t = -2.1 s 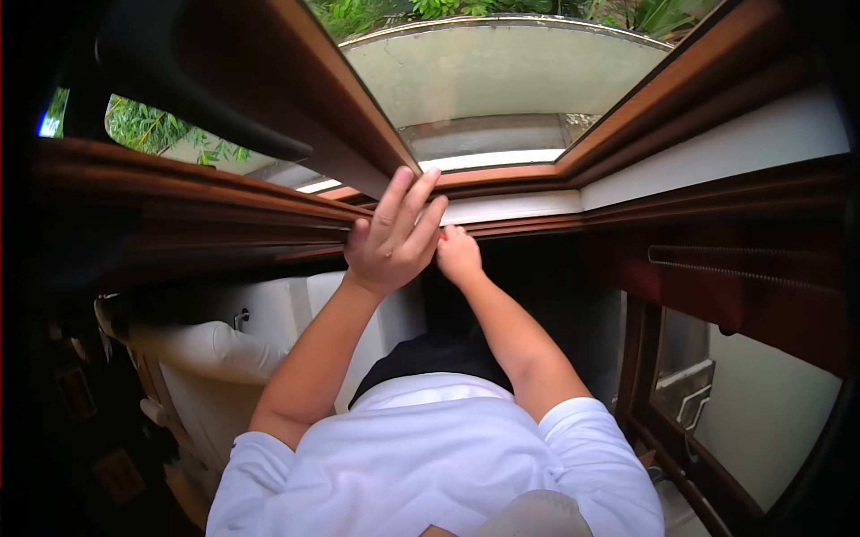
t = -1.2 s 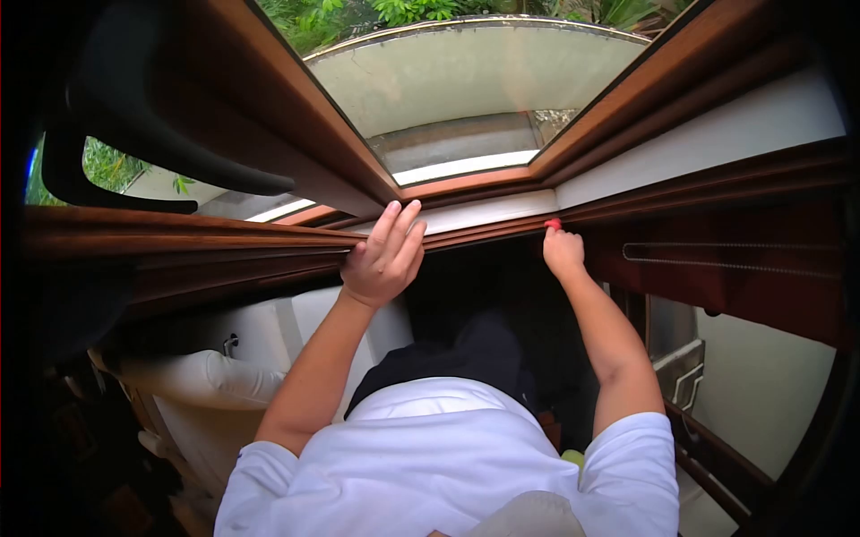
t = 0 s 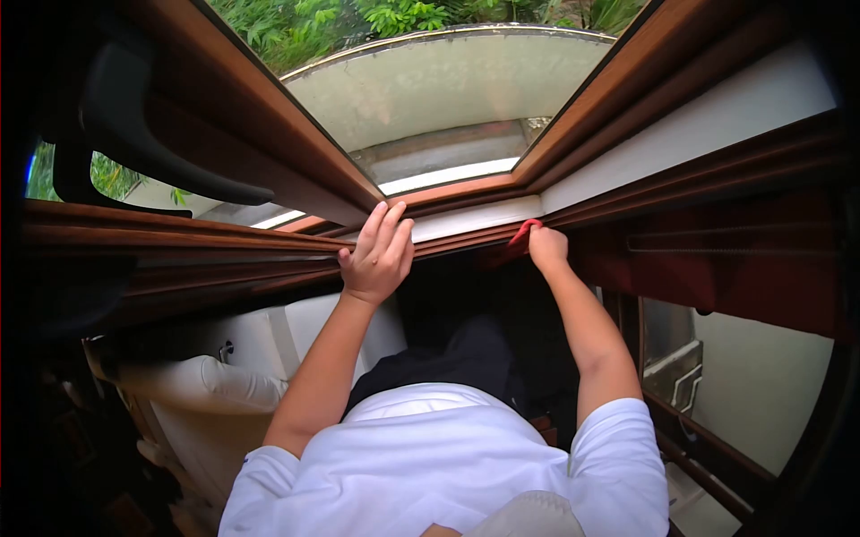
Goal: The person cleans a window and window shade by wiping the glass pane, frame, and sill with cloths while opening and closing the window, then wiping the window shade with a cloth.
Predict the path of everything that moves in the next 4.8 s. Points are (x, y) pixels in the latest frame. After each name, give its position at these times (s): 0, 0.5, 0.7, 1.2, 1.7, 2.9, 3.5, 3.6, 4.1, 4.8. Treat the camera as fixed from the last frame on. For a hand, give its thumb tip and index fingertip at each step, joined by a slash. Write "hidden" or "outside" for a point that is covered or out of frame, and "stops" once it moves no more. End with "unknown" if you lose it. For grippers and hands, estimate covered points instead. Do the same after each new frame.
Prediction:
red cloth: (523, 234) (540, 261) (559, 263) (724, 242) hidden hidden hidden hidden hidden hidden
left hand: (406, 231)/(405, 222) (439, 246)/(443, 235) (468, 246)/(476, 232) (574, 213)/(597, 202) unknown
right hand: (533, 235)/(534, 237) (580, 250)/(581, 243) (581, 241)/(598, 227) (710, 226)/(756, 206) unknown

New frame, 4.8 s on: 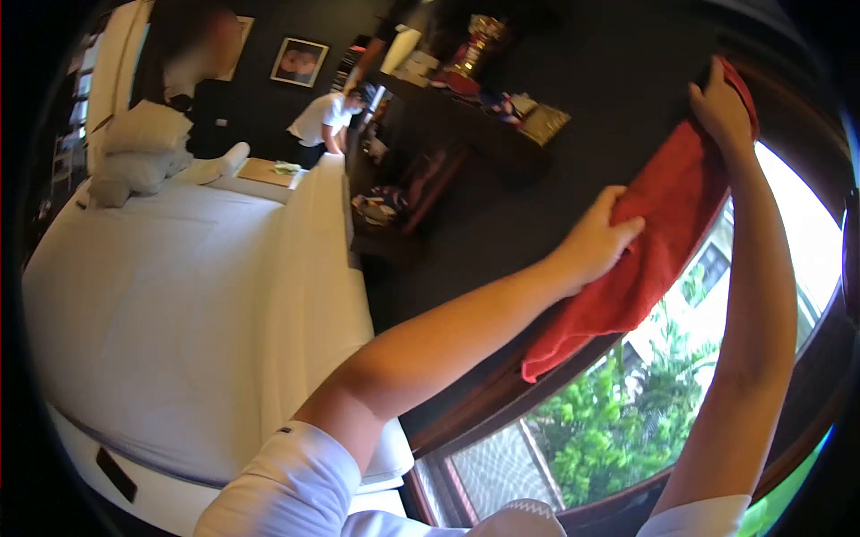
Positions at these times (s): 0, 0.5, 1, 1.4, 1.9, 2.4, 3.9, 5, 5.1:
red cloth: (658, 235) (566, 353) (469, 470) (498, 490) outside outside outside hidden hidden
wood-framed sliding window screen: (679, 349) (679, 349) (679, 349) (679, 349) (679, 349) (672, 416) (703, 492) hidden hidden
left hand: (644, 220)/(637, 195) (523, 377)/(519, 356) (453, 494)/(453, 483) (483, 500)/(483, 484) outside outside outside unknown
right hand: (695, 82)/(714, 57) (591, 238)/(627, 210) (461, 411)/(475, 388) (498, 488)/(531, 474) outside outside outside unknown

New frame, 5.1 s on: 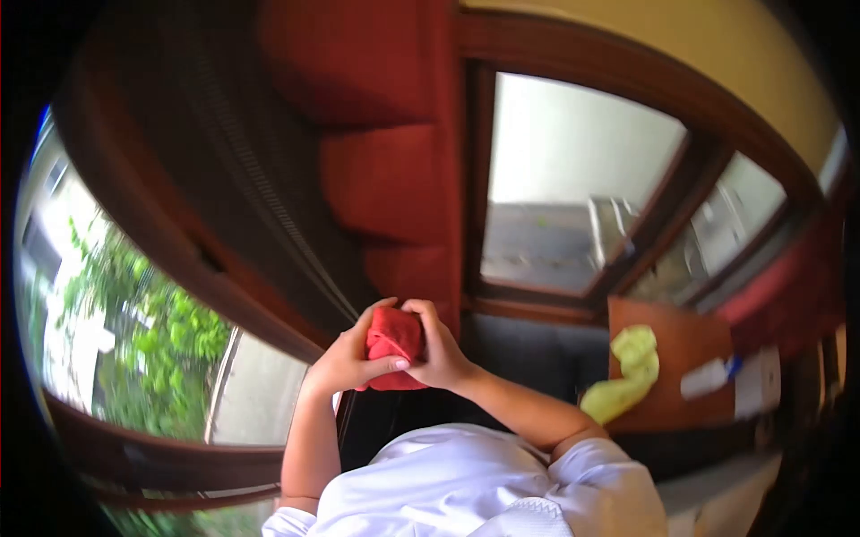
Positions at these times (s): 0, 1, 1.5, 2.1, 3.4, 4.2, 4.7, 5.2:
red cloth: (394, 345) (596, 229) (632, 240) (667, 307) (680, 320) stops
white paper towel: hidden hidden hidden hidden (611, 168) (678, 201) (750, 232) (726, 183)
left hand: (410, 365)/(392, 304) (584, 173)/(583, 145) (603, 169)/(616, 160) (496, 301)/(491, 296) (595, 161)/(585, 169) (676, 190)/(694, 172) (743, 189)/(740, 185) (763, 211)/(782, 301)
right hand: (390, 355)/(404, 310) (642, 196)/(633, 186) (688, 208)/(672, 193) (706, 306)/(700, 308) (650, 208)/(668, 165) (685, 230)/(692, 211) (778, 308)/(782, 300) (777, 438)/(791, 422)

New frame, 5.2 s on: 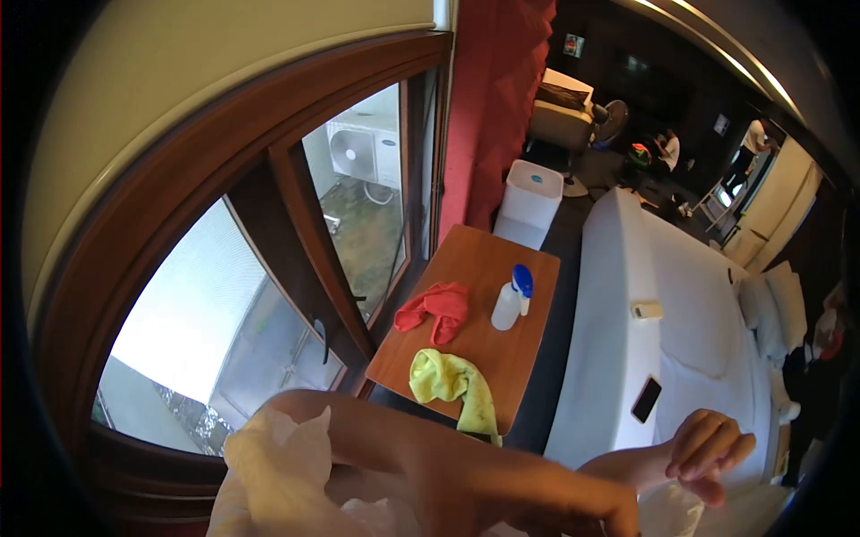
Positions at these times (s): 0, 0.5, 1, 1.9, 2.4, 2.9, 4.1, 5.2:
white paper towel: (296, 483) (268, 479) (160, 527) outside (158, 507) (121, 474) (197, 493) (437, 410)
right hand: (714, 504)/(722, 462) (724, 427)/(713, 394) (692, 330)/(668, 311) (594, 343)/(563, 303) (608, 342)/(583, 309) (606, 335)/(582, 306) (617, 383)/(593, 345) (571, 488)/(568, 467)

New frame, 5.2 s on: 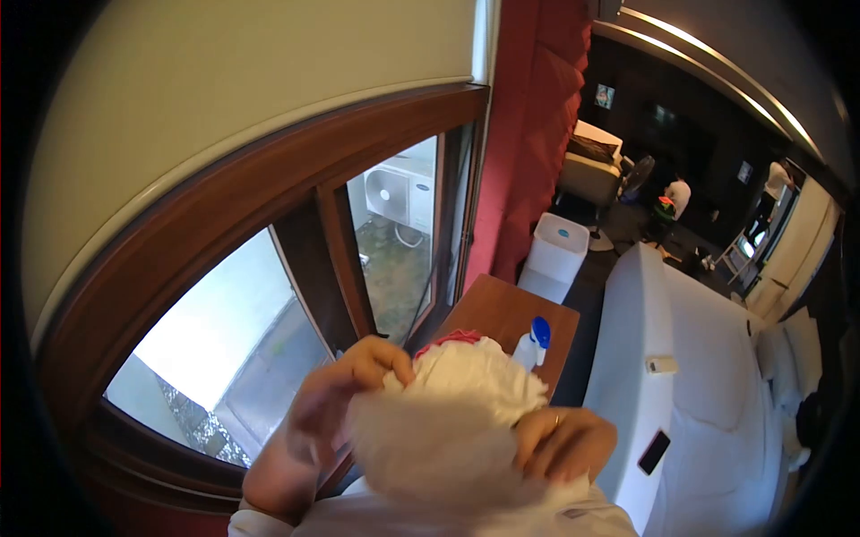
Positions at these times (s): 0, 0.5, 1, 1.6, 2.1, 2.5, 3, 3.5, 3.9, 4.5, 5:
white paper towel: (450, 423) (486, 460) (501, 415) (509, 380) (526, 494) (521, 527) (459, 531) (425, 533) (499, 458) (353, 416) hidden
left hand: (348, 460)/(400, 392) (440, 508)/(504, 381) (418, 484)/(473, 403) (465, 381)/(469, 333) outside/(574, 466) outside/(546, 516) outside outside outside (267, 367)/(324, 335) (359, 450)/(355, 444)
right hand: (553, 499)/(552, 482) (515, 439)/(529, 419) (548, 339)/(552, 293) (559, 397)/(562, 383) (631, 464)/(587, 421) (593, 241)/(565, 235) (522, 153)/(541, 140) (513, 203)/(537, 178) (507, 256)/(526, 231) (510, 325)/(518, 291) (547, 513)/(512, 506)

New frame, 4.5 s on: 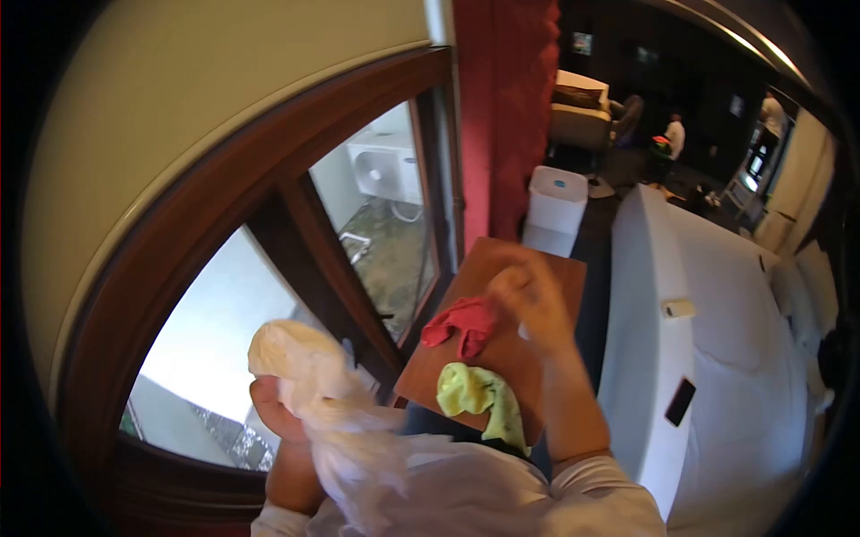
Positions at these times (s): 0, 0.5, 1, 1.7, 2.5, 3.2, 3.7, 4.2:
left hand: (244, 372)/(295, 329) (373, 438)/(370, 432) (374, 444)/(370, 437) (367, 449)/(361, 441) (393, 503)/(405, 466) outside unknown
right hand: (494, 290)/(499, 250) (545, 506)/(498, 503) (538, 478)/(508, 467) (529, 509)/(463, 529) (368, 483)/(347, 469) (649, 533)/(614, 518) (583, 494)/(518, 486) unknown

